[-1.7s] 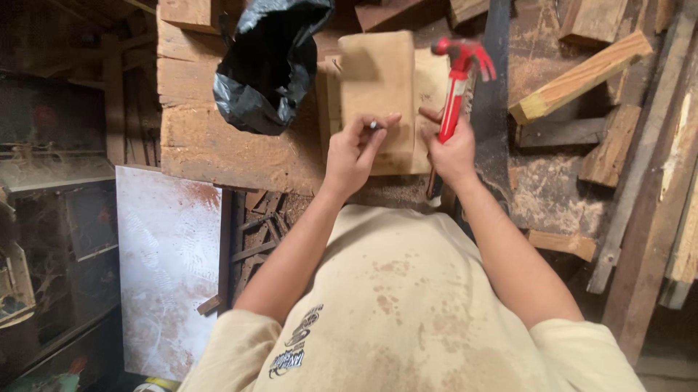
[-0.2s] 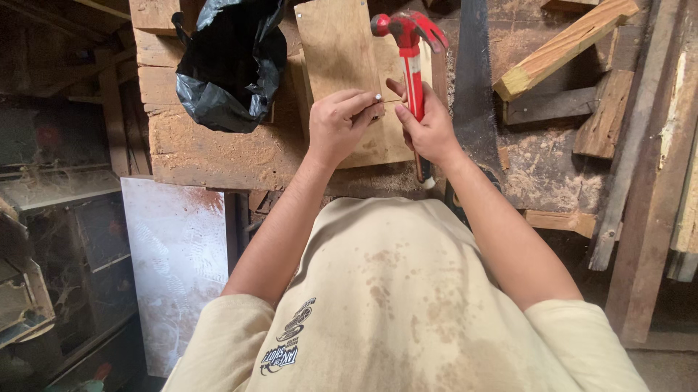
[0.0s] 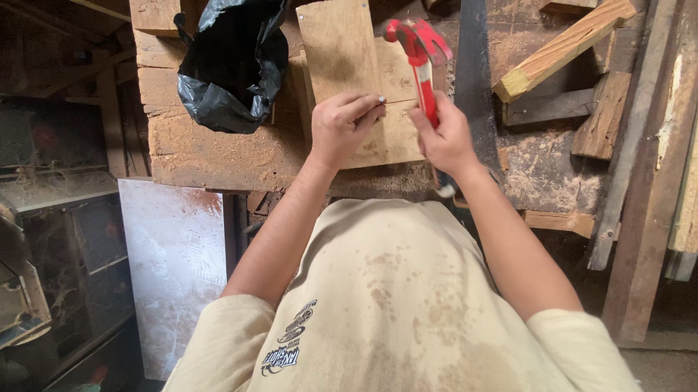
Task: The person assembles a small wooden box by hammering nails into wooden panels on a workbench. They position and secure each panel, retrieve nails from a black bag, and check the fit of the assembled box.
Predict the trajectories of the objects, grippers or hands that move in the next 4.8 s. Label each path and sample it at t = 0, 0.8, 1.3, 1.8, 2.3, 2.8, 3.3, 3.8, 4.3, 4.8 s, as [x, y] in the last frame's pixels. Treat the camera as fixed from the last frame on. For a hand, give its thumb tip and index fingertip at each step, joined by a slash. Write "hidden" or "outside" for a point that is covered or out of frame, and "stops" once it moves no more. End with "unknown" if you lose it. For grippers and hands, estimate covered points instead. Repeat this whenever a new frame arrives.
red claw hammer: [426, 93] [419, 154] [426, 147] [427, 151] [425, 150] [454, 145] [433, 154] [438, 147] [516, 152] [521, 150]
open plywood box: [340, 59] [333, 61] [342, 69] [342, 72] [346, 74] [349, 74] [352, 79] stops
small metal nail: [381, 99] [381, 100] [380, 101] [384, 105] [387, 110] stops
left hand: [384, 109]/[379, 101] [380, 109]/[378, 101] [383, 107]/[378, 102] [385, 112]/[381, 107] [385, 114]/[381, 107] [388, 133]/[379, 101] [363, 110]/[376, 92] stops
right hand: [412, 111]/[414, 108] [419, 177]/[431, 165] [426, 168]/[438, 157] [426, 172]/[436, 162] [424, 171]/[438, 162] [448, 165]/[457, 155] [430, 173]/[440, 162] [432, 171]/[440, 158] [474, 169]/[483, 152] [467, 166]/[476, 159]

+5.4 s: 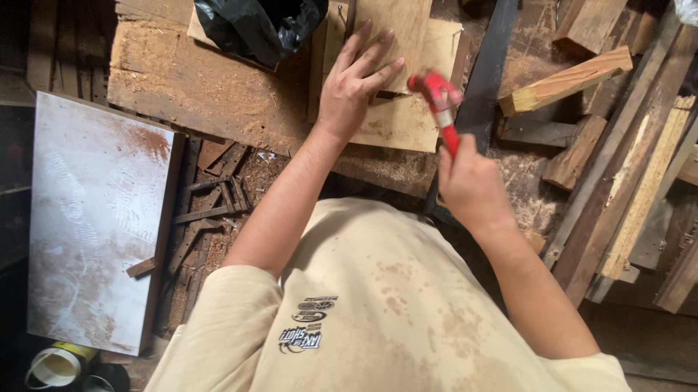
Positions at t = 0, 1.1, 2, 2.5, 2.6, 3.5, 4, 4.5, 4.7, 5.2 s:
red claw hammer: [448, 133] [528, 125] [502, 102] [481, 103] [474, 102] [410, 71] [433, 38] [433, 38] [430, 59] [451, 102]
open plywood box: [389, 41] [424, 59] [396, 48] [376, 62] [378, 64] [363, 46] [365, 47] [352, 31] [351, 19] [353, 18]
left hand: [377, 76]/[399, 66] [364, 76]/[370, 53] [376, 124]/[325, 27] [370, 120]/[321, 21] [372, 115]/[326, 17] [338, 48]/[321, 3] [329, 61]/outside [330, 95]/[345, 20] [334, 95]/[335, 15] [361, 56]/outside
right hand: [443, 151]/[455, 151] [481, 128]/[480, 136] [434, 120]/[457, 117] [432, 115]/[449, 109] [430, 111]/[446, 98] [441, 75]/[437, 59] [394, 73]/[398, 48] [388, 78]/[397, 72] [404, 132]/[435, 110] [427, 139]/[435, 128]

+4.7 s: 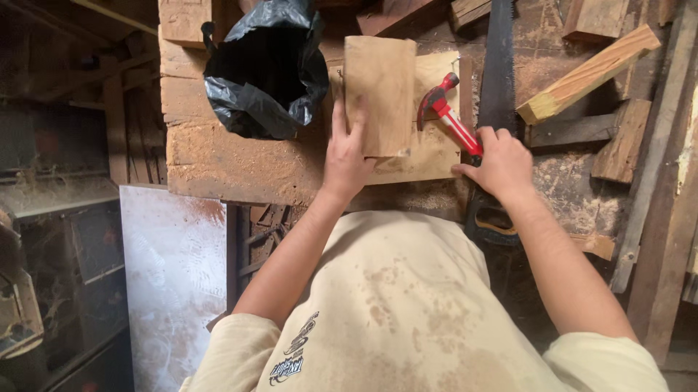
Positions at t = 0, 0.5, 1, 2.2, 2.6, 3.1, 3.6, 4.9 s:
red claw hammer: [460, 131] [490, 175] [478, 230] [506, 227] [494, 151] [481, 136] [456, 114] [456, 114]
open plywood box: [377, 98] [379, 98] [373, 98] [380, 100] [378, 95] [375, 96] [385, 91] [427, 92]
left hand: [378, 156]/[363, 96] [395, 120]/[371, 68] [389, 118]/[367, 66] [381, 118]/[337, 79] [370, 119]/[334, 99] [350, 104]/[329, 100] [349, 99]/[348, 83] [263, 135]/[270, 139]
right hand: [455, 169]/[484, 139] [480, 176]/[487, 162] [465, 225]/[478, 204] [485, 212]/[495, 201] [478, 155]/[489, 145] [461, 134]/[479, 107] [410, 119]/[418, 105] [455, 122]/[467, 83]

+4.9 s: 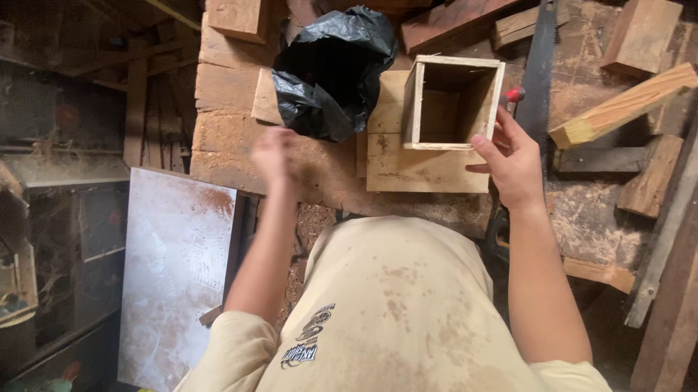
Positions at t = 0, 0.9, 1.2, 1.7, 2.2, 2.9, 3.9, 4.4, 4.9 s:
open plywood box: [452, 105] [445, 127] [446, 122] [442, 117] [442, 114] [435, 115] [427, 113] [427, 113] [431, 119]
small brown wooden panel: [270, 100] [281, 105] [257, 101] [219, 70] [247, 101] [149, 56] [432, 107] [429, 100] [219, 103]
left hand: [279, 132]/[285, 136] [252, 117]/[243, 108] [222, 112]/[213, 104] [197, 111]/[187, 101] [245, 136]/[229, 133] [140, 107]/[126, 95] [386, 42]/[394, 35] [391, 66]/[389, 34] [171, 94]/[168, 71]
right hand: [475, 137]/[490, 101] [492, 138]/[488, 114] [497, 133]/[488, 114] [492, 129]/[482, 115] [493, 126]/[483, 111] [480, 128]/[475, 109] [488, 138]/[486, 118] [491, 137]/[482, 125] [436, 166]/[465, 131]

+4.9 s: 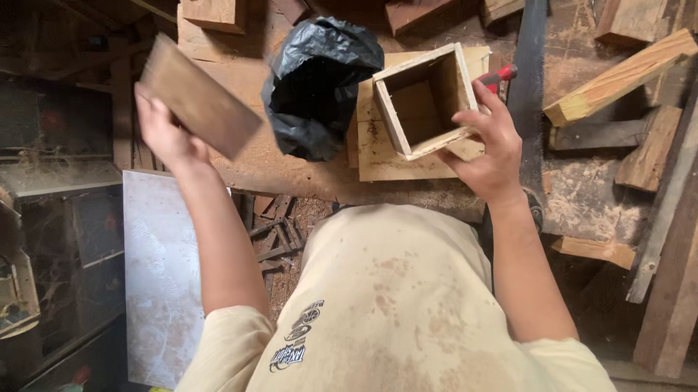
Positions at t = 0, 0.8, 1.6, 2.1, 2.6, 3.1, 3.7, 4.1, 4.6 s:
open plywood box: [425, 102] [451, 96] [414, 94] [418, 87] [411, 59] [460, 15] [423, 32] [394, 14] outside
black plastic bag: [320, 87] [320, 87] [320, 87] [320, 87] [320, 87] [320, 87] [317, 71] outside outside
small brown wooden panel: [201, 98] [263, 154] [249, 135] stops
left hand: [150, 91]/[145, 66] [229, 126]/[214, 114] [390, 146]/[371, 103] [406, 139]/[370, 88] [361, 107]/[350, 98] [329, 114]/[288, 52] [309, 103]/[318, 84] [180, 16]/outside [235, 26]/[223, 14]
right hand: [433, 151]/[462, 114] [443, 141]/[474, 130] [434, 134]/[455, 91] [461, 131]/[490, 85] [471, 113]/[455, 95] [486, 57]/[454, 60] [460, 78]/[436, 69] [435, 54]/[419, 43] [387, 11]/[380, 19]

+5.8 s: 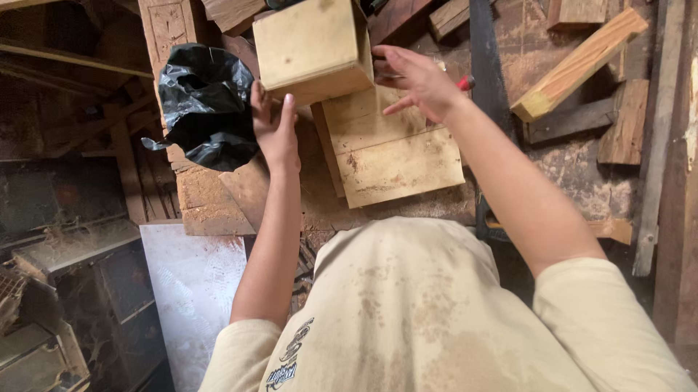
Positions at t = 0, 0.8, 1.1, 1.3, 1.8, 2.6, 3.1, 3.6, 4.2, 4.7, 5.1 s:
red claw hammer: [465, 87] [474, 143] [476, 140] [485, 138] [524, 122] [554, 121] stops
open plywood box: [314, 49] [320, 22] stops
long pale wooden plank: hidden outside outside outside outside outside outside outside outside outside [593, 114]
left hand: [289, 101]/[254, 85] [390, 208]/[348, 146] [377, 201]/[373, 140] [373, 203]/[372, 140] [372, 206]/[381, 144] [417, 155]/[393, 121] [493, 146]/[491, 129] [524, 167]/[526, 150] [519, 160]/[518, 148] [522, 147]/[518, 135] [585, 176]/[529, 129]
right hand: [390, 52]/[378, 49] [469, 163]/[486, 143] [472, 160]/[489, 143] [478, 159]/[496, 146] [515, 146]/[538, 121] [673, 182]/outside outside outside outside outside [616, 208]/[633, 175]

